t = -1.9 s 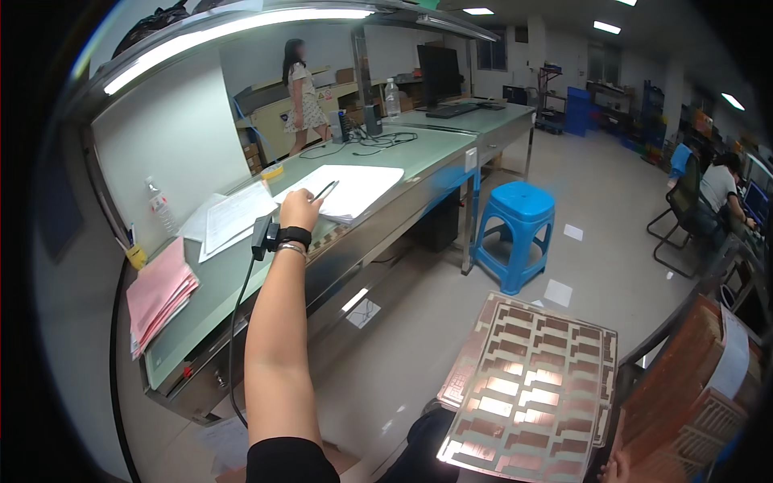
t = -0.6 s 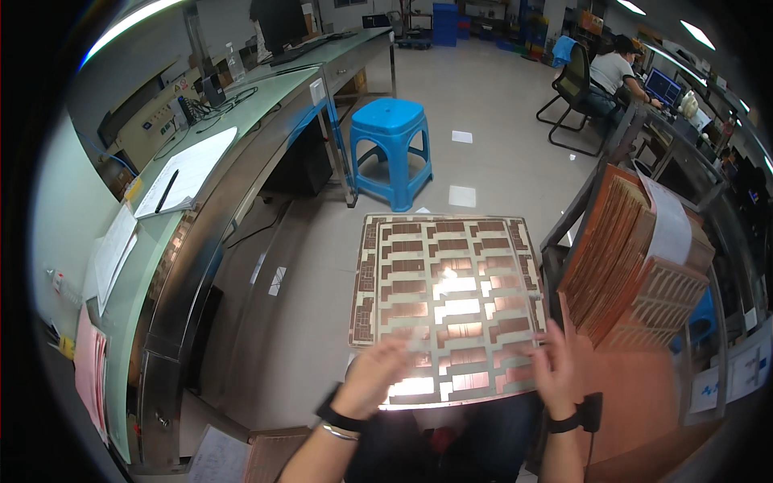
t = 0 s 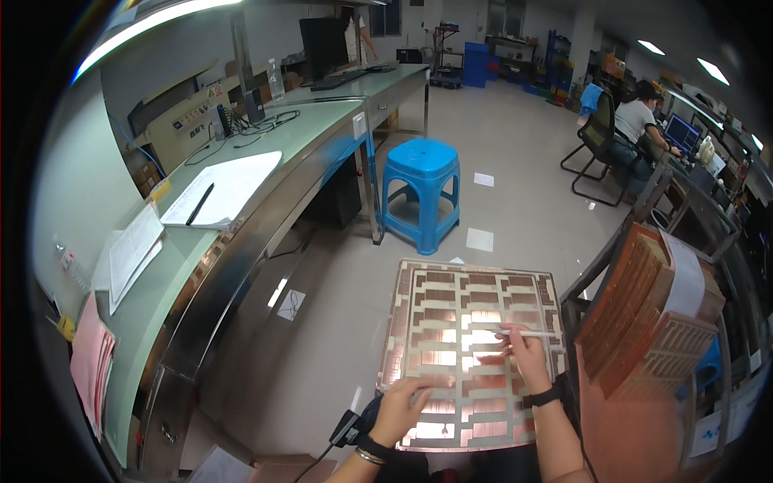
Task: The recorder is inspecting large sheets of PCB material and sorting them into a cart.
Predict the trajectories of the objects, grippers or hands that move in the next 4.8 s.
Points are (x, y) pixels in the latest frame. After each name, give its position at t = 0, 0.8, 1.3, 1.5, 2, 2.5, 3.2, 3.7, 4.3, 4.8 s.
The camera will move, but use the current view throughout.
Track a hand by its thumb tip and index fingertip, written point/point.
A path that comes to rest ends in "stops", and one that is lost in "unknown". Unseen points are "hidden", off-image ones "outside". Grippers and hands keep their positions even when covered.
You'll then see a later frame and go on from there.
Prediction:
white pen-shaped scraper: (528, 333) (496, 317) (486, 322) (493, 324) (498, 308) (490, 322) (491, 323) (489, 325) (556, 380) (526, 421)
left hand: (431, 395)/(432, 387) (426, 326)/(429, 315) (427, 326)/(429, 317) (429, 329)/(429, 318) (427, 331)/(429, 318) (424, 332)/(426, 319) (425, 332)/(426, 319) (427, 334)/(428, 323) (421, 327)/(425, 315) (393, 382)/(395, 366)
right hand: (509, 332)/(502, 327) (472, 321)/(473, 317) (468, 322)/(467, 320) (469, 319)/(466, 319) (474, 306)/(474, 309) (466, 324)/(470, 324) (466, 326)/(470, 325) (467, 327)/(471, 326) (537, 372)/(532, 370) (504, 418)/(506, 417)

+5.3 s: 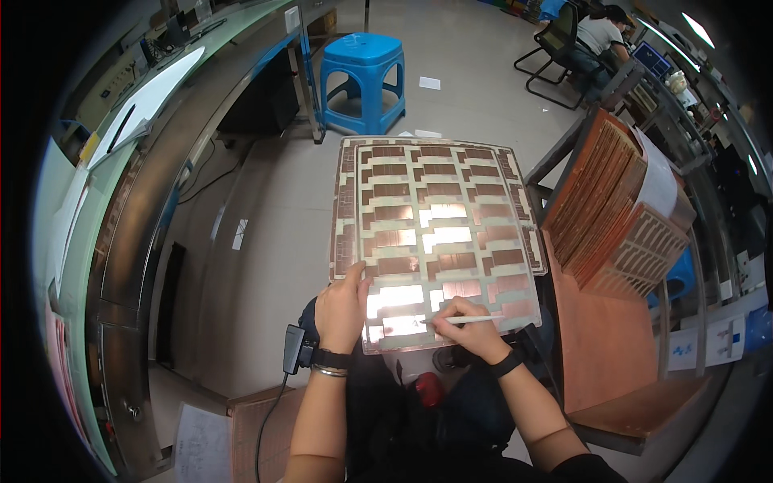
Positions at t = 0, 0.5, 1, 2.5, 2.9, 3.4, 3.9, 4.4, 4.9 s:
white pen-shaped scraper: (467, 319) (464, 321) (464, 317) (599, 271) (619, 283) (643, 226) (597, 299) (576, 309) (565, 326)
copper-patterned PCB sheet: (444, 242) (447, 241) (445, 241) (490, 236) (522, 240) (550, 273) (494, 275) (505, 179) (512, 180)
left hand: (366, 283)/(361, 267) (369, 283)/(361, 266) (368, 284)/(361, 266) (351, 280)/(363, 261) (322, 212)/(346, 200) (341, 224)/(340, 209) (366, 251)/(355, 206) (341, 272)/(347, 247) (330, 277)/(328, 254)
right hand: (434, 323)/(443, 322) (437, 321)/(444, 321) (434, 321)/(443, 321) (579, 241)/(566, 231) (608, 247)/(593, 233) (629, 233)/(627, 220) (581, 268)/(572, 272) (558, 280)/(552, 251) (536, 304)/(531, 269)

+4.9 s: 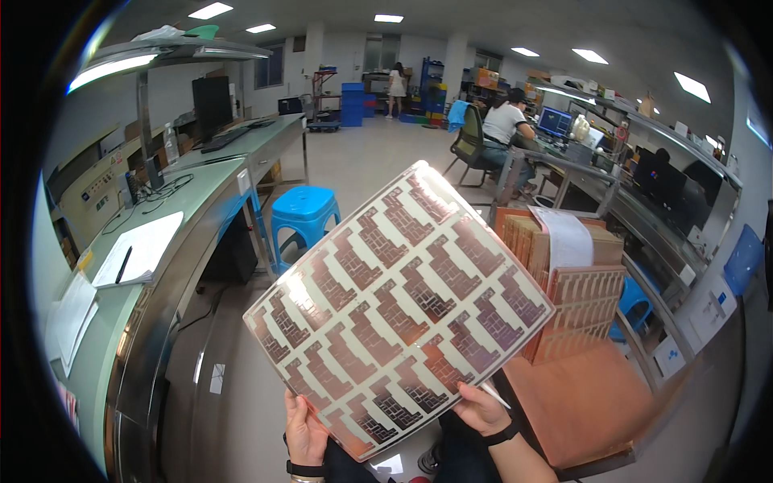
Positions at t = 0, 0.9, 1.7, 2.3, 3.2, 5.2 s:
white pen-shaped scraper: (495, 396) (645, 375) (539, 338) (517, 343) (475, 354) (493, 374)
copper-patterned PCB sheet: (399, 308) (602, 326) (580, 298) stops
copper-patterned PCB sheet: (304, 350) (304, 350) (385, 338) (370, 347) (374, 332) (372, 316)
left hand: (299, 398)/(295, 382) (327, 378)/(335, 369) (315, 377)/(320, 371) (279, 374)/(281, 370) (287, 359)/(292, 357) (302, 363)/(313, 346)
right hand: (461, 388)/(452, 364) (635, 351)/(636, 340) (538, 328)/(561, 316) (513, 333)/(521, 319) (468, 346)/(467, 334) (482, 353)/(471, 339)

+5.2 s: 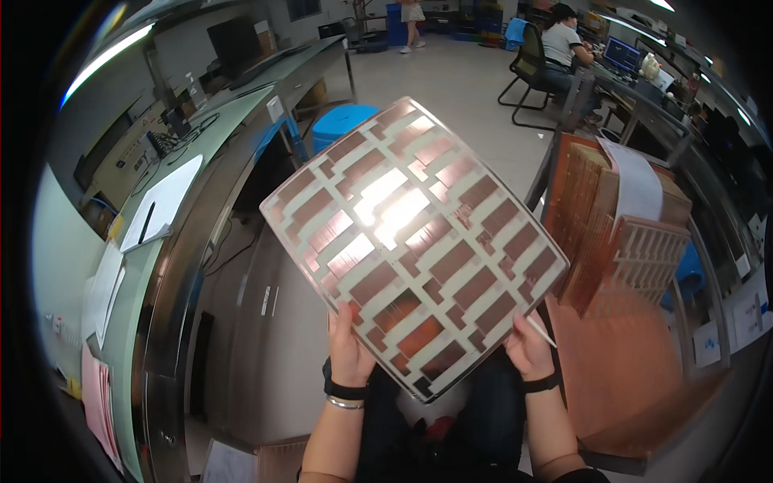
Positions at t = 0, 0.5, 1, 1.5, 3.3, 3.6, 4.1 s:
white pen-shaped scraper: (540, 331) (591, 303) (592, 302) (594, 300) (580, 314) (575, 340) (687, 380)
copper-patterned PCB sheet: (414, 248) (445, 283) (458, 310) (467, 288) (452, 259) (468, 262) (683, 282)
left hand: (329, 304)/(344, 283) (333, 293)/(356, 281) (348, 295)/(346, 277) (345, 307)/(356, 284) (348, 318)/(345, 311) (355, 303)/(353, 288) (350, 302)/(352, 290)
right hand: (532, 305)/(522, 285) (574, 270)/(554, 264) (597, 257)/(589, 240) (580, 279)/(575, 259) (565, 306)/(556, 276) (551, 327)/(539, 307) (694, 347)/(698, 334)

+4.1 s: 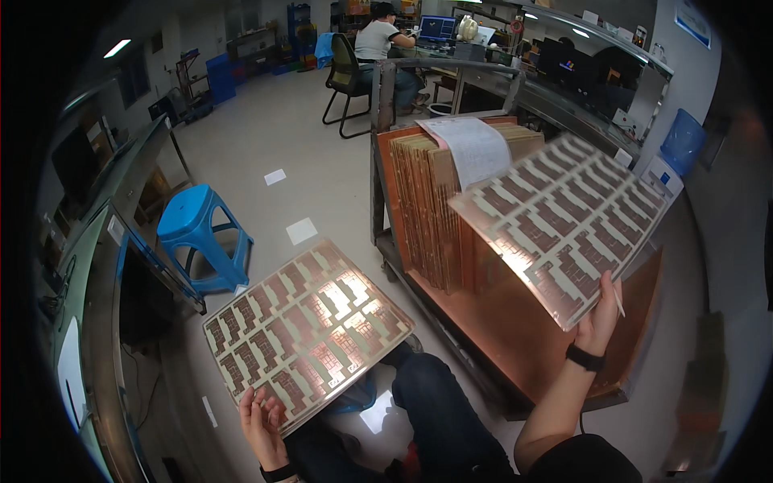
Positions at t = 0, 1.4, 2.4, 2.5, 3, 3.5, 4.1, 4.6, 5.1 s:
white pen-shaped scraper: (618, 301) (408, 334) (481, 313) (481, 314) (426, 356) (468, 307) (468, 313) (473, 298) (465, 289)
copper-patterned PCB sheet: (562, 223) (504, 231) stops
copper-patterned PCB sheet: (307, 332) (297, 339) (333, 331) (331, 331) (262, 326) (308, 354) (307, 351) (311, 345) (335, 351)
left hand: (253, 402)/(249, 389) (243, 416)/(244, 418) (241, 435)/(241, 419) (237, 436)/(239, 419) (261, 418)/(260, 394) (235, 419)/(246, 399) (233, 416)/(244, 398) (225, 411)/(231, 394) (235, 396)/(224, 378)
right hand: (608, 270)/(606, 255) (399, 330)/(390, 312) (447, 296)/(426, 293) (447, 298)/(426, 294) (397, 354)/(382, 333) (431, 295)/(408, 299) (433, 297)/(411, 291) (440, 280)/(425, 269) (438, 248)/(428, 239)

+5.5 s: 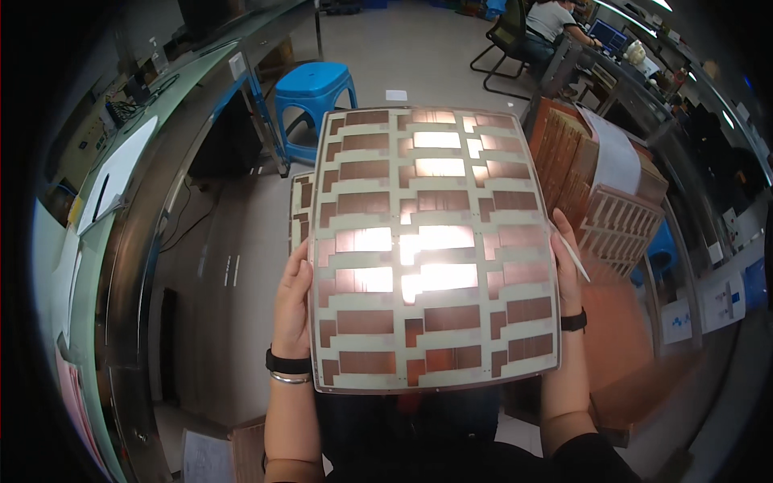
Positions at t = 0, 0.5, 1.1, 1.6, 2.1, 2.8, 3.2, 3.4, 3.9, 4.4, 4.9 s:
white pen-shaped scraper: (571, 254) (569, 262) (570, 271) (559, 280) (609, 285) (595, 269) (587, 282) (587, 289) (591, 281) (590, 281) (580, 288)
copper-patterned PCB sheet: (435, 245) (432, 233) (434, 225) (429, 209) (414, 228) (409, 220) (417, 271) (423, 274) (444, 276) (432, 269) (432, 274)
left hand: (307, 261)/(316, 239) (311, 274)/(315, 251) (316, 279)/(318, 257) (279, 284)/(302, 260) (280, 280)/(285, 265) (269, 284)/(274, 275) (292, 290)/(288, 267) (288, 289)/(292, 266) (292, 296)/(298, 278) (281, 303)/(282, 285) (295, 294)/(297, 276)
right hand: (556, 233)/(552, 211) (554, 243)/(552, 225) (557, 251)/(555, 230) (542, 247)/(530, 244) (598, 253)/(582, 235) (583, 247)/(581, 233) (575, 239)/(558, 224) (573, 248)/(556, 233) (576, 252)/(548, 244) (567, 257)/(550, 247) (559, 270)/(547, 261)

